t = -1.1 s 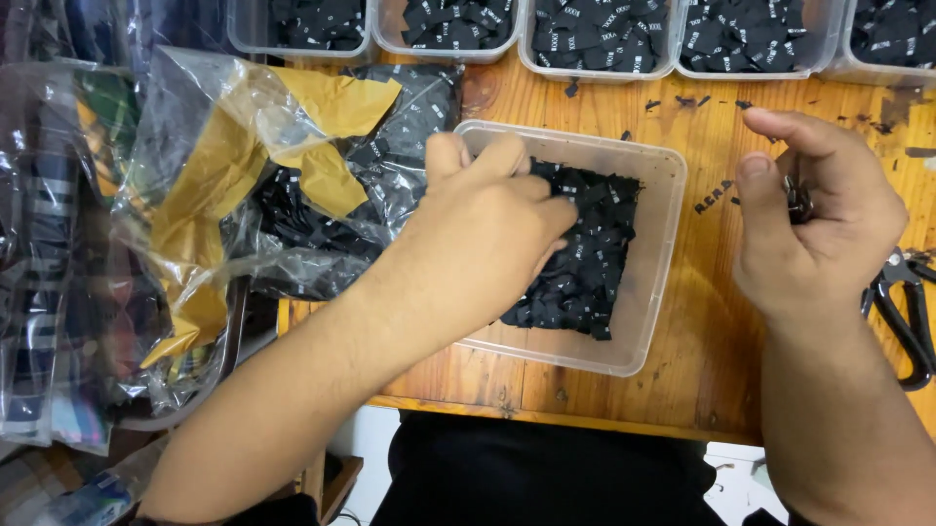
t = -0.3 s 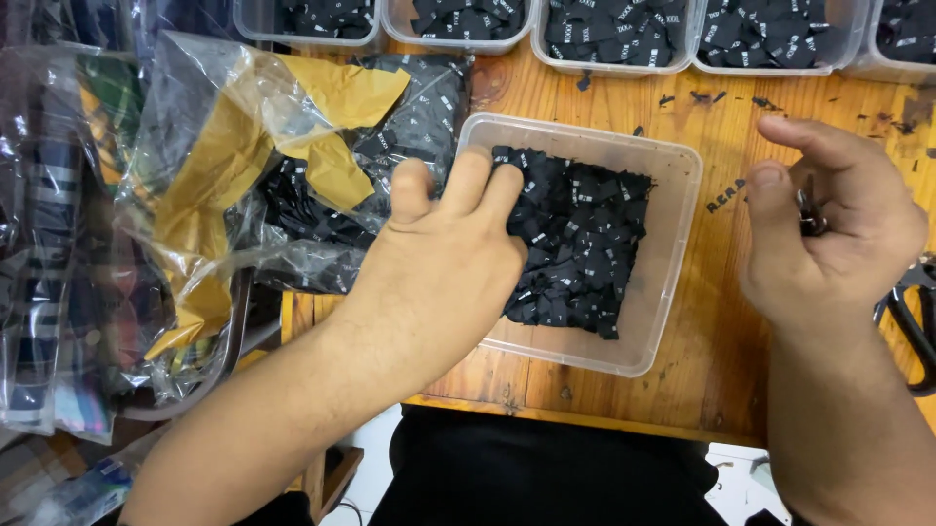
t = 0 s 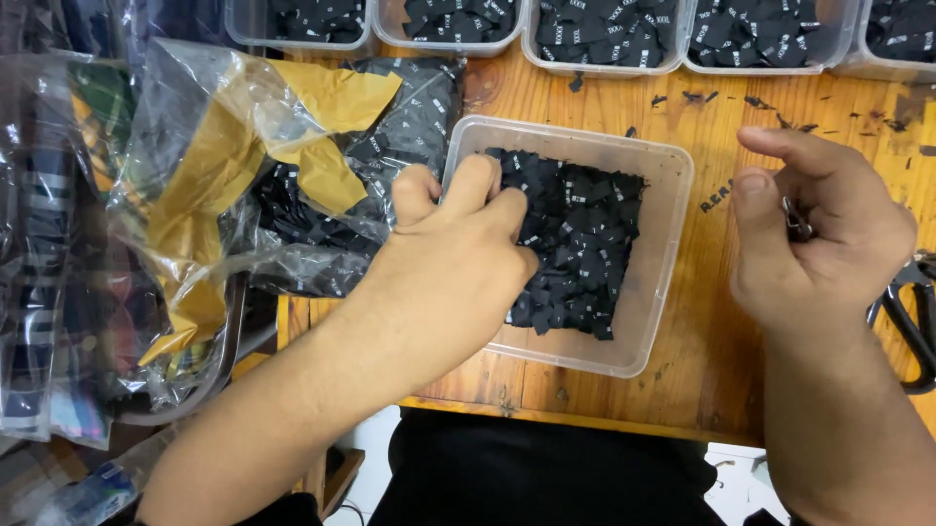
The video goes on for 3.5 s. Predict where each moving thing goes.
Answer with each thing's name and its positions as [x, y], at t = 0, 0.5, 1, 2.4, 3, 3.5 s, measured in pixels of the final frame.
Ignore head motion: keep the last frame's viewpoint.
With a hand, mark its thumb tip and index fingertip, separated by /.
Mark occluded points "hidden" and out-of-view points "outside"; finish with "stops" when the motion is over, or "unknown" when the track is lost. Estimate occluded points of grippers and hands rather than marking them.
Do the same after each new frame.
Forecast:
small black thread snips: [796, 221] [789, 230] [803, 237] [815, 257] [804, 252] [935, 242]
left hand: [460, 292]/[480, 299] [537, 273]/[541, 288] [509, 224]/[557, 206] [554, 267]/[530, 268] [591, 256]/[595, 251] [629, 200]/[687, 161]
right hand: [748, 169]/[757, 136] [743, 175]/[741, 150] [765, 175]/[761, 151] [781, 193]/[770, 175] [755, 196]/[753, 172] [898, 173]/[894, 149]

